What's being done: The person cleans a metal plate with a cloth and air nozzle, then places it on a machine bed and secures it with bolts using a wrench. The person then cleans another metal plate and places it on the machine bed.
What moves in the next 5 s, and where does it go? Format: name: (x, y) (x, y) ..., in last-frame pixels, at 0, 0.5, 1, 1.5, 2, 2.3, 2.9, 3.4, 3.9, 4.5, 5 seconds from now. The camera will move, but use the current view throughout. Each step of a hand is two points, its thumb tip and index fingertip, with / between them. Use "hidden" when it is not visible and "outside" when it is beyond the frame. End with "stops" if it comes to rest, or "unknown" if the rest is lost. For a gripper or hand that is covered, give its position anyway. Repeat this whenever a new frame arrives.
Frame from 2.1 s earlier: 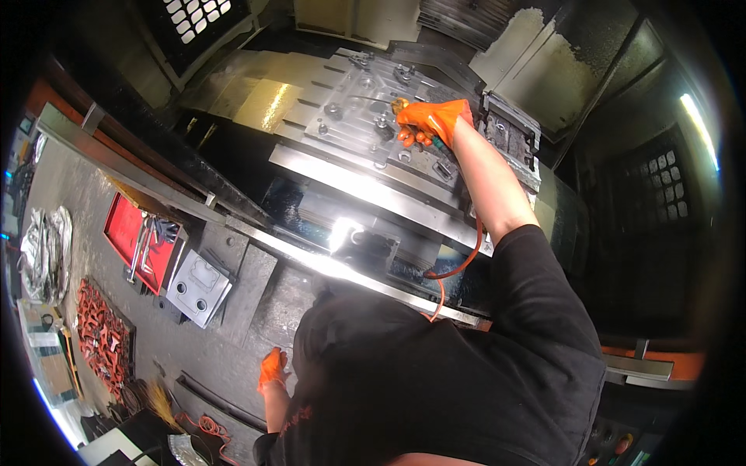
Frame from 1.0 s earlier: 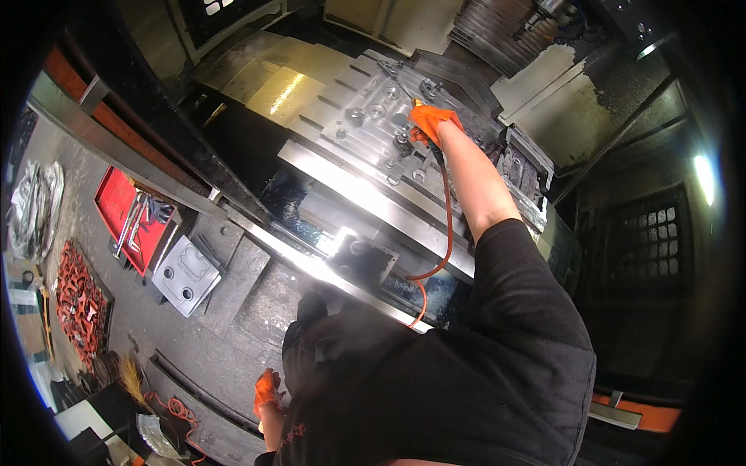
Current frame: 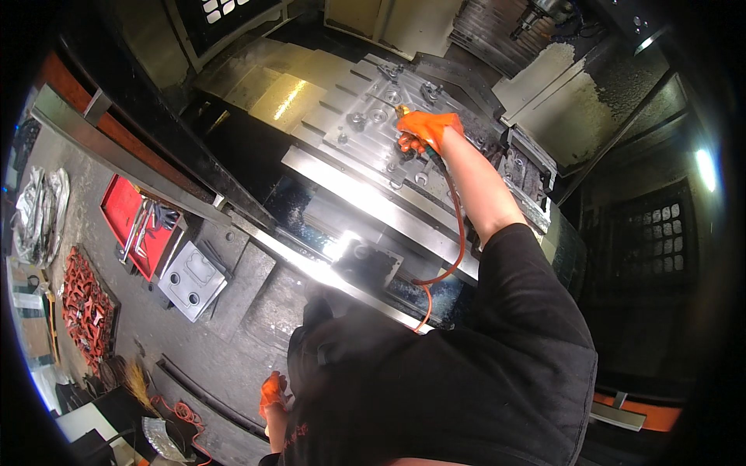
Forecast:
brass air blow gun with orange hose: (404, 112) (429, 106) (464, 128) (472, 135) (477, 144) (479, 152) (460, 146) (421, 114) (436, 109) (452, 140) (465, 146)
left hand: (274, 369)/(282, 374) (271, 364)/(276, 366) (266, 356)/(268, 357) (264, 352)/(263, 350) (266, 354)/(263, 348) (264, 351)/(262, 347) (266, 353)/(264, 348) (269, 366)/(264, 359) (252, 351)/(253, 348) (247, 297)/(247, 299) (246, 315)/(247, 317)
right hand: (401, 122)/(401, 131) (426, 113)/(424, 126) (469, 130)/(454, 145) (473, 140)/(457, 149) (478, 151)/(468, 162) (475, 161)/(470, 170) (458, 156)/(455, 172) (415, 124)/(415, 138) (427, 121)/(430, 127) (445, 153)/(447, 164) (461, 161)/(460, 167)

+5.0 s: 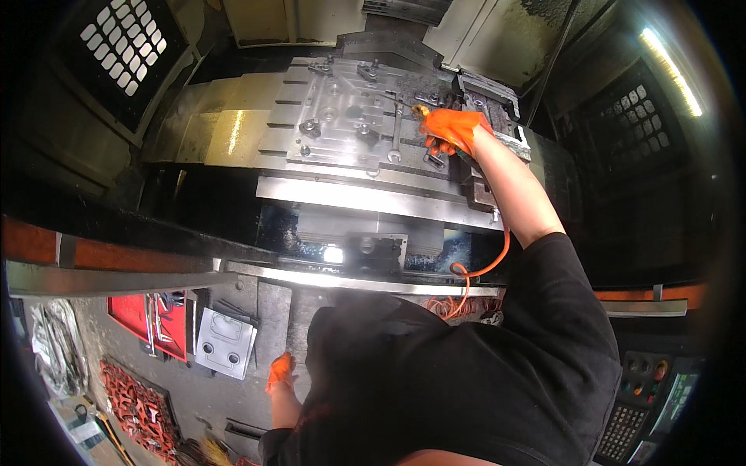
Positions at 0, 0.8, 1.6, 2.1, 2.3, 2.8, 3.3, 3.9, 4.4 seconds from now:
brass air blow gun with orange hose: (422, 112) (443, 133) (416, 93) (374, 92) (394, 103) (480, 143) (481, 329) (474, 339) (475, 318)
dark metal plate with two round holes: (374, 253) (374, 253) (374, 253) (374, 253) (374, 253) (374, 253) (374, 262) (390, 248) (355, 276)
left hand: (287, 352)/(289, 354) (290, 352)/(293, 353) (289, 356)/(292, 359) (288, 341)/(292, 347) (280, 336)/(286, 341) (304, 291)/(309, 296) (351, 267)/(339, 263) (379, 246)/(373, 245) (342, 284)/(342, 282)
right hand: (424, 128)/(425, 133) (447, 152)/(452, 163) (415, 105)/(417, 116) (375, 104)/(382, 120) (396, 120)/(406, 136) (478, 159)/(482, 176) (476, 337)/(473, 348) (464, 349)/(461, 356) (475, 331)/(474, 339)

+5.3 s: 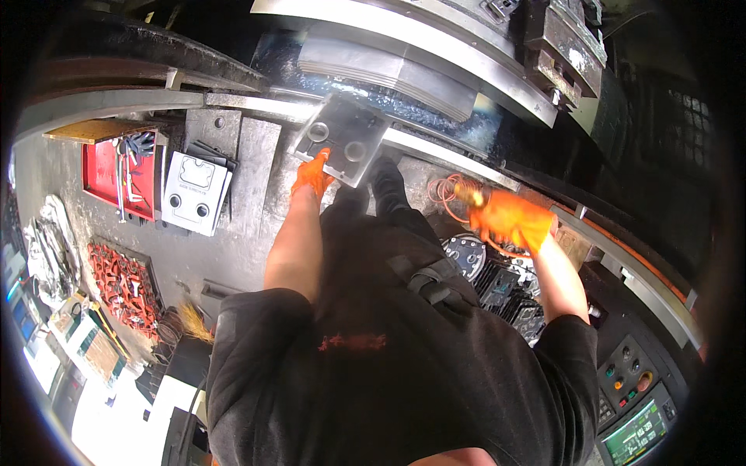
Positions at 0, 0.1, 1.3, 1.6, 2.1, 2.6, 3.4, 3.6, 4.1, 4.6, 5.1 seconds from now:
brass air blow gun with orange hose: (470, 196) (477, 178) (455, 177) (452, 170) (395, 164) (429, 130) (450, 144) (459, 153) (454, 139) (408, 124) (399, 164)
left hand: (326, 152)/(324, 153) (327, 152)/(325, 155) (323, 154)/(322, 157) (325, 152)/(323, 158) (326, 154)/(325, 159) (334, 152)/(337, 160) (329, 151)/(334, 157) (328, 151)/(333, 158) (327, 153)/(335, 160) (330, 156)/(332, 158) (307, 156)/(322, 143)
right hand: (461, 218)/(469, 237) (476, 195)/(477, 203) (452, 196)/(452, 208) (445, 185)/(448, 201) (404, 182)/(415, 191) (434, 156)/(439, 161) (454, 161)/(460, 171) (457, 163)/(459, 175) (453, 157)/(459, 171) (415, 145)/(421, 157) (408, 182)/(424, 192)

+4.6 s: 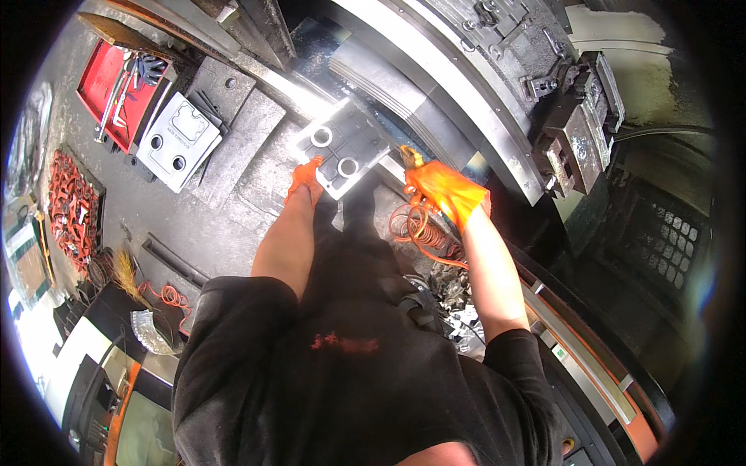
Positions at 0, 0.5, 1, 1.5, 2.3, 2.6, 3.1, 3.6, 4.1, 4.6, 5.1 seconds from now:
brass air blow gun with orange hose: (411, 158) (393, 192) (385, 200) (434, 249) (432, 188) (417, 167) (432, 165) (411, 136) (408, 157) (413, 156) (421, 191)
left hand: (319, 159)/(320, 161) (298, 151)/(316, 143) (295, 150)/(313, 144) (301, 151)/(316, 148) (321, 162)/(312, 153) (325, 157)/(313, 147) (320, 161)/(310, 152) (322, 162)/(313, 152) (325, 163)/(316, 152) (327, 161)/(313, 151) (329, 159)/(319, 147)
right hand: (411, 180)/(412, 192) (395, 211)/(405, 226) (391, 223)/(401, 234) (435, 252)/(435, 264) (422, 209)/(421, 221) (412, 184)/(413, 198) (428, 183)/(431, 198) (409, 154)/(412, 168) (400, 176)/(404, 190) (405, 178)/(411, 192) (415, 211)/(425, 225)

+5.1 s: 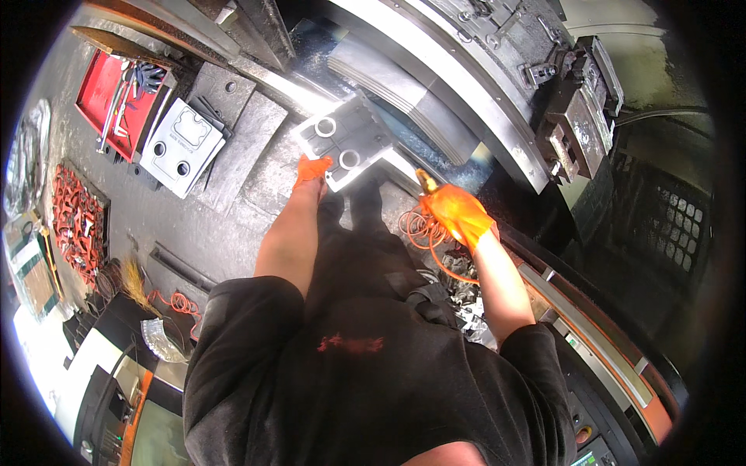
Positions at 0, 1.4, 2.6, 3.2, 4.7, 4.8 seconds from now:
brass air blow gun with orange hose: (428, 183) (412, 215) (439, 114) (437, 125) (456, 177) (447, 151)
left hand: (332, 157)/(322, 145) (313, 145)/(324, 151) (326, 148)/(300, 152) (323, 150)/(304, 151) (326, 148)/(322, 151) (325, 149)/(321, 152)
right hand: (423, 203)/(433, 217) (408, 233)/(413, 243) (415, 147)/(419, 161) (423, 162)/(425, 176) (443, 206)/(442, 217) (433, 180)/(433, 191)

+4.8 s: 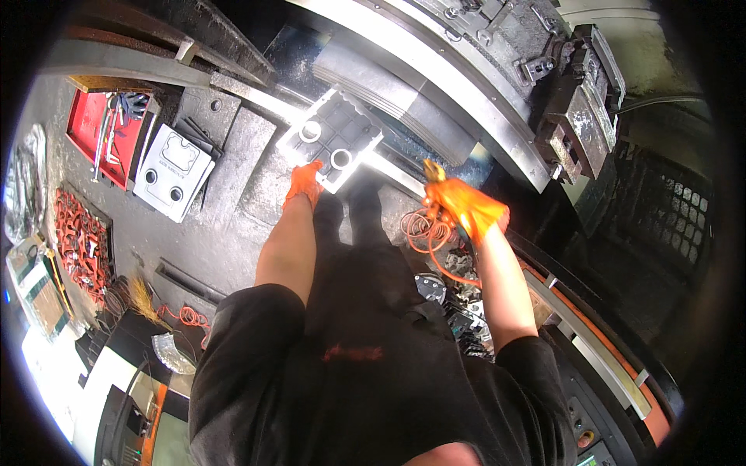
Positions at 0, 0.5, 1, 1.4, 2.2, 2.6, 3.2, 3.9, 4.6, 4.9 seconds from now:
brass air blow gun with orange hose: (434, 172) (383, 193) (531, 298) (569, 339) (589, 318) (589, 318) hidden hidden hidden hidden
dark metal plate with two round holes: (330, 139) (330, 138) (324, 129) (298, 108) (311, 191) (487, 129) (473, 17) outside outside outside
left hand: (318, 160)/(314, 163) (317, 160)/(306, 160) (317, 134)/(315, 130) (286, 107)/(289, 100) (260, 187)/(265, 178) (497, 92)/(566, 72) outside outside outside outside
right hand: (427, 191)/(428, 202) (386, 207)/(400, 220) (488, 268)/(480, 266) (539, 280)/(529, 270) (402, 133)/(378, 138) (506, 80)/(450, 66) (524, 49)/(501, 44) outside outside/(491, 1) outside

